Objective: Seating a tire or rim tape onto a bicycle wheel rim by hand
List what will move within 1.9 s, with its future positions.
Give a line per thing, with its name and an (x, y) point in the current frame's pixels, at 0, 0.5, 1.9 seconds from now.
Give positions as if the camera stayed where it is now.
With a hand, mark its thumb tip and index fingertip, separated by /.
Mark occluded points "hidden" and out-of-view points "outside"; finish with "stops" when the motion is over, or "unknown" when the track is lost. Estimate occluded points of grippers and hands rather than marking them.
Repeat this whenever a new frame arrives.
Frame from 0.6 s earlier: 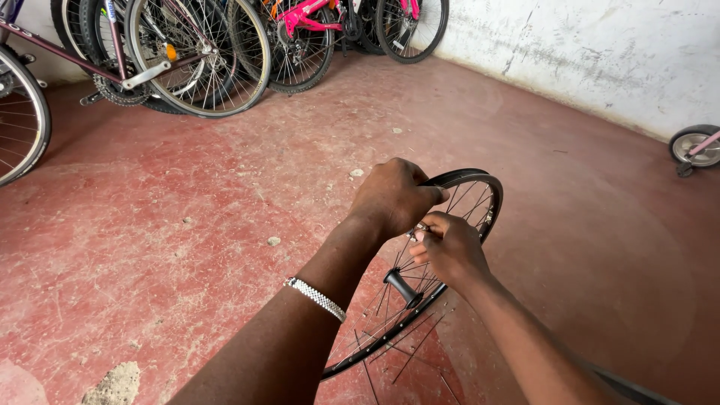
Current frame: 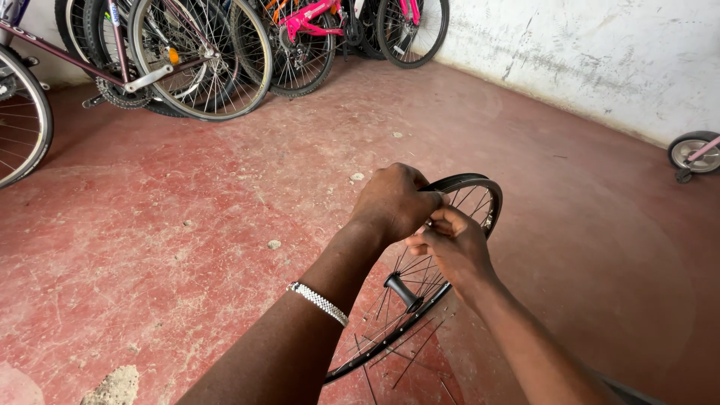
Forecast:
small metal spoke wrench: (424, 227) (435, 240) (429, 244)
right hand: (420, 232)/(418, 217) (429, 213)/(429, 194) (426, 212)/(421, 206)

